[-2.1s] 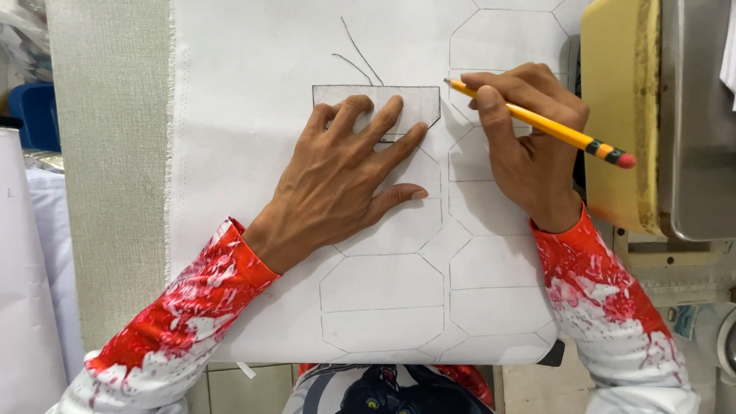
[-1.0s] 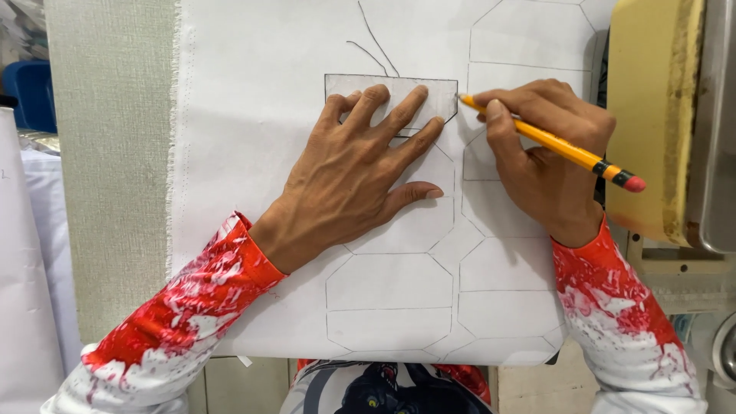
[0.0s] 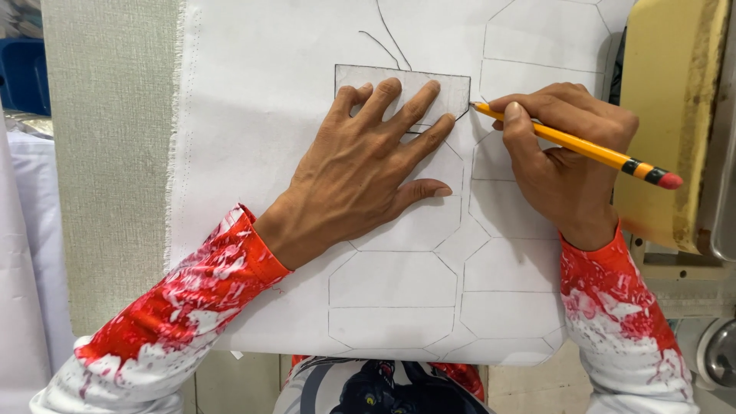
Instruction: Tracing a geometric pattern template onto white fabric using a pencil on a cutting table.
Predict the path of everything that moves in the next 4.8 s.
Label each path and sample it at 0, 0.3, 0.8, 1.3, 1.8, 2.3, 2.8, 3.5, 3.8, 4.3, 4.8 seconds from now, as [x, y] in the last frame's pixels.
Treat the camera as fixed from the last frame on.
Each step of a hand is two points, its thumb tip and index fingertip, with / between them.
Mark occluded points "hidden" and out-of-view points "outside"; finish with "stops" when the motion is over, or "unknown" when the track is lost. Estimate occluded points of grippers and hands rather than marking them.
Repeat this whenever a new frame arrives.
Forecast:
yellow pencil with red eraser: [575, 144] [570, 139] [573, 141] [581, 144] [564, 130] [581, 136] [468, 33] [445, 18] [501, 14] [591, 27] [601, 39]
right hand: [517, 101]/[492, 104] [515, 96]/[494, 97] [517, 98]/[495, 101] [519, 105]/[495, 106] [513, 86]/[496, 85] [521, 92]/[498, 95] [396, 41]/[397, 39] [373, 27]/[377, 37] [416, 26]/[419, 41] [502, 38]/[497, 55] [513, 39]/[509, 54]

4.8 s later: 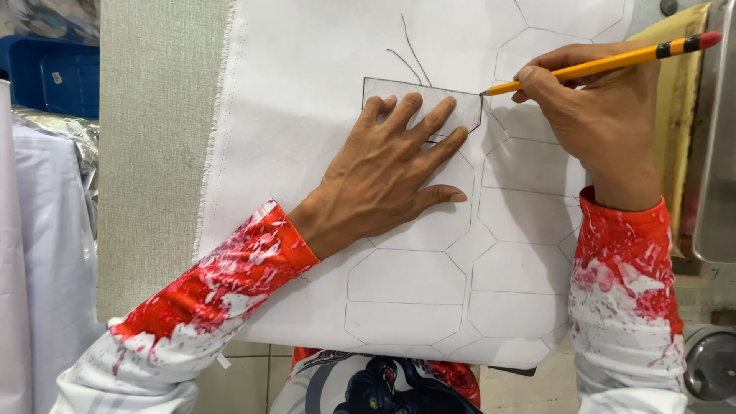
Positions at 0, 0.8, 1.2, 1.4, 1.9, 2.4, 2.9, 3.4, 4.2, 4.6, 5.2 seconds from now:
yellow pencil with red eraser: [600, 66] [509, 122] [503, 124] [502, 127] [503, 124] [530, 118] [583, 91] [595, 84] [601, 77] [600, 106] [491, 111]
left hand: [469, 200]/[457, 129] [467, 179]/[466, 124] [428, 127]/[469, 121] [423, 119]/[459, 127] [390, 115]/[453, 129] [430, 125]/[459, 133] [434, 126]/[456, 133] [431, 125]/[459, 132] [409, 118]/[459, 129] [408, 118]/[460, 126] [397, 97]/[441, 97]
right hand: [525, 61]/[520, 74] [479, 111]/[477, 109] [478, 112]/[473, 113] [476, 115]/[470, 114] [473, 113]/[469, 109] [506, 98]/[494, 75] [516, 96]/[505, 115] [525, 86]/[511, 110] [543, 74]/[526, 101] [536, 82]/[533, 75] [464, 121]/[475, 115]

